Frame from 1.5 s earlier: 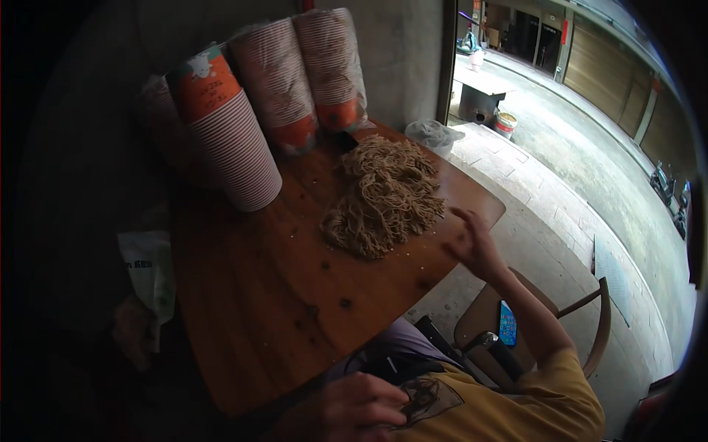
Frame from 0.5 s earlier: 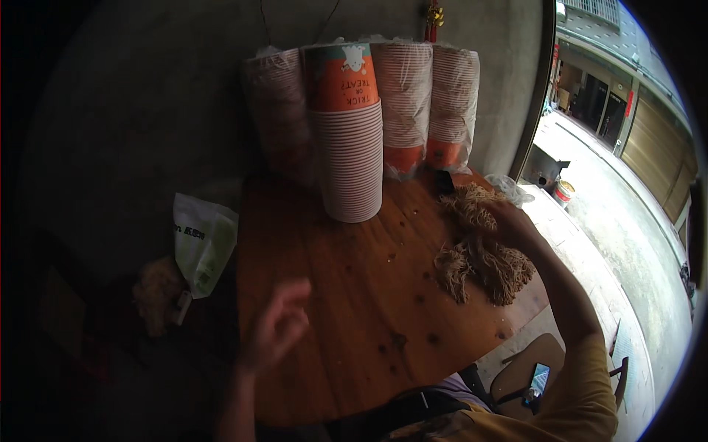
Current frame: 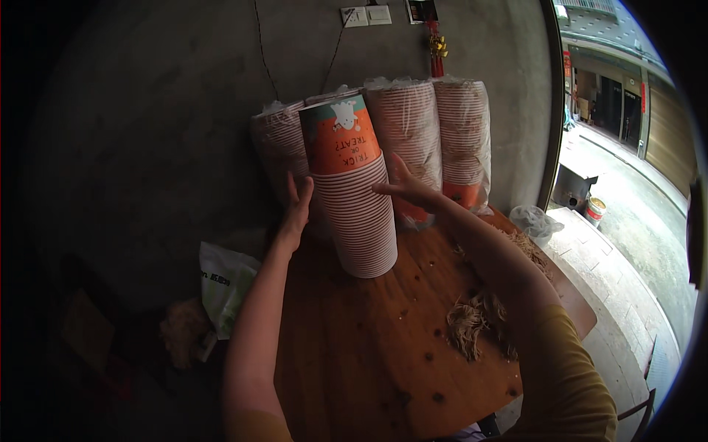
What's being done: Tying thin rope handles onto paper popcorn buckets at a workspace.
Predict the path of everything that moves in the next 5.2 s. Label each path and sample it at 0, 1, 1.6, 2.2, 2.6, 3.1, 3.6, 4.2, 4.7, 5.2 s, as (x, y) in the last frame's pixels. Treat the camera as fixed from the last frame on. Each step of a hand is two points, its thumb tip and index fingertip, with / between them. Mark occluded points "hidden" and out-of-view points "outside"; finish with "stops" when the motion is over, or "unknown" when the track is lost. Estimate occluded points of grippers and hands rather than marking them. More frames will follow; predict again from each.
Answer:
orange Halloween paper bucket: (340, 134) (327, 108) (361, 100) (405, 219) (414, 218) (404, 170) (353, 295) (360, 332) stops
short stack of nested orange paper buckets: (350, 186) (341, 164) (376, 174) (413, 260) (420, 256) (428, 255) stops
left hand: (307, 177)/(290, 177) (322, 155)/(304, 149) (356, 165)/(315, 141) (408, 275)/(372, 251) (403, 260)/(377, 237) (362, 185)/(358, 168) (293, 318)/(270, 271) (360, 368)/(373, 339) (362, 384)/(372, 358) (365, 397)/(365, 371)
right hand: (373, 189)/(394, 157) (363, 171)/(369, 133) (410, 195)/(414, 130) (437, 285)/(443, 233) (447, 253)/(455, 216) (435, 198)/(438, 145) (476, 275)/(468, 263) (468, 288)/(472, 285) (484, 293)/(480, 288) (469, 332)/(468, 325)

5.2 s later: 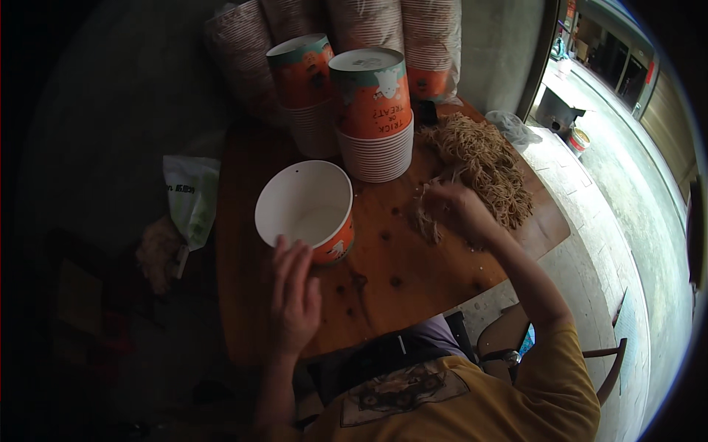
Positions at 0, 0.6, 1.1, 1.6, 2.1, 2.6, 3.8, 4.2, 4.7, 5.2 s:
orange Halloween paper bucket: (306, 211) (306, 211) (306, 211) (306, 211) (306, 212) (316, 219) (320, 220) (326, 225) stops
single strand of thin tan rope: hidden (384, 273) (401, 280) (400, 279) (432, 280) (432, 268) (436, 271) (441, 272) (450, 271) (370, 241)
left hand: (314, 281)/(309, 248) (349, 313)/(353, 315) (360, 295)/(352, 290) (351, 284)/(343, 286) (298, 264)/(302, 241) (319, 245)/(326, 222) (338, 255)/(347, 228) (356, 252)/(360, 252) (360, 246)/(363, 245) (346, 226)/(343, 224)
right hand: (430, 215)/(429, 207) (426, 247)/(427, 245) (362, 290)/(361, 283) (360, 282)/(361, 282) (366, 273)/(369, 275) (356, 250)/(364, 248) (350, 253)/(364, 246) (374, 258)/(380, 254) (376, 252)/(379, 249) (390, 247)/(394, 242)

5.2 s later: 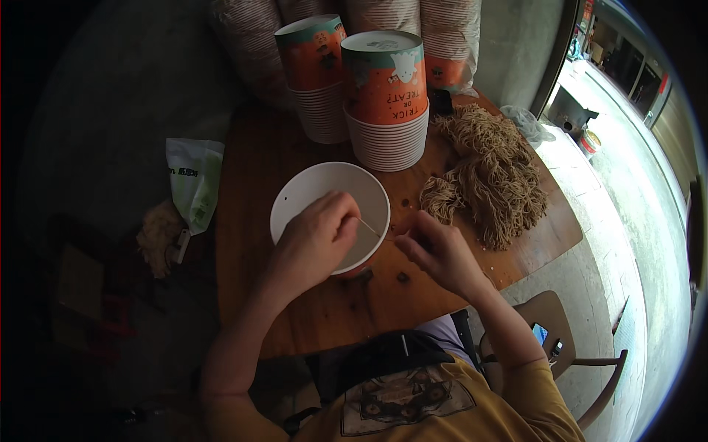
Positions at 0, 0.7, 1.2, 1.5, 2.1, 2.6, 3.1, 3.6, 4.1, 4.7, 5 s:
single strand of thin tan rope: (378, 234) (388, 213) (393, 204) (397, 206) (395, 212) (389, 221) (383, 230) stops
left hand: (354, 218)/(351, 215) (381, 210)/(383, 216) (387, 214)/(390, 218) (388, 211)/(392, 214) (383, 217)/(390, 215) (382, 229)/(382, 216) (372, 234)/(375, 217) (375, 228)/(389, 203) (374, 230)/(377, 219) (373, 229)/(371, 221) (378, 226)/(376, 213)
right hand: (400, 242)/(404, 236) (382, 190)/(378, 182) (398, 196)/(398, 187) (399, 228)/(408, 220) (380, 239)/(389, 232) (401, 223)/(403, 216) (393, 234)/(396, 223) (385, 232)/(394, 224) (386, 230)/(389, 229) (385, 235)/(390, 230) (391, 228)/(398, 227)

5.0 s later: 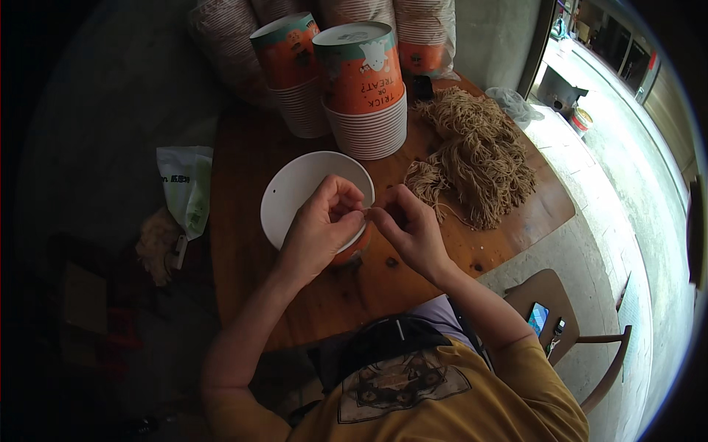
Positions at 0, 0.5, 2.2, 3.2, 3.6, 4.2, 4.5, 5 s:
single strand of thin tan rope: (366, 211) (370, 210) (373, 207) (378, 212) (381, 211) (382, 217) (384, 220) (377, 219)
right hand: (374, 214)/(380, 212) (376, 214)/(382, 203) (383, 196)/(378, 198) (393, 207)/(390, 212) (393, 205)/(391, 202) (386, 220)/(388, 211) (383, 224)/(387, 212) (389, 226)/(390, 216)

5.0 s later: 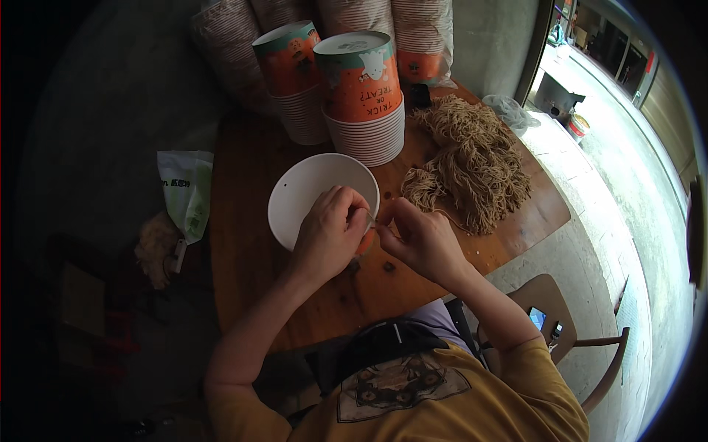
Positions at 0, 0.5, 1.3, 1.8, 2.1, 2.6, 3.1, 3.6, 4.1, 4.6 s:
orange Halloween paper bucket: (323, 208) (325, 201) (330, 207) (331, 197) (320, 205) (311, 208) (308, 200) stops
single strand of thin tan rope: (375, 224) (370, 224) (350, 239) (361, 204) (355, 187) (332, 184) (356, 178) (368, 191) (367, 196) (352, 207)
left hand: (362, 211)/(357, 207) (349, 250)/(341, 237) (363, 249)/(360, 242) (298, 233)/(307, 233) (263, 208)/(268, 215) (336, 235)/(334, 214) (331, 249)/(336, 220) (398, 272)/(405, 276) (377, 281)/(372, 278) (342, 244)/(333, 231)
right hand: (387, 231)/(388, 221) (386, 208)/(379, 202) (362, 239)/(355, 232) (413, 172)/(389, 178) (467, 172)/(441, 160) (475, 204)/(460, 170) (418, 194)/(419, 187) (398, 242)/(401, 234) (382, 269)/(377, 251) (379, 250)/(385, 245)

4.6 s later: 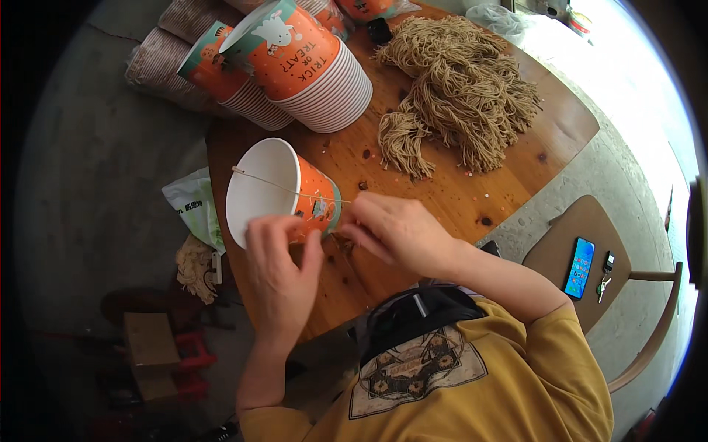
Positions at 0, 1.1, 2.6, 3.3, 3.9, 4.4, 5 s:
orange Halloween paper bucket: (281, 194) (270, 200) (253, 196) (277, 190) (282, 198) stops
single strand of thin tan rope: (304, 194) (283, 217) (239, 145) (334, 149) (322, 167) (329, 166) (346, 166)
left hand: (312, 234)/(295, 225) (240, 227)/(247, 204) (288, 210)/(295, 187) (320, 190)/(320, 193) (312, 156)/(318, 157) (333, 165)/(343, 160) (338, 163)/(347, 160)
right hand: (349, 230)/(355, 223) (303, 212)/(311, 204) (300, 197)/(308, 186) (356, 198)/(352, 181) (360, 164)/(342, 155) (313, 157)/(301, 151) (357, 171)/(367, 156)

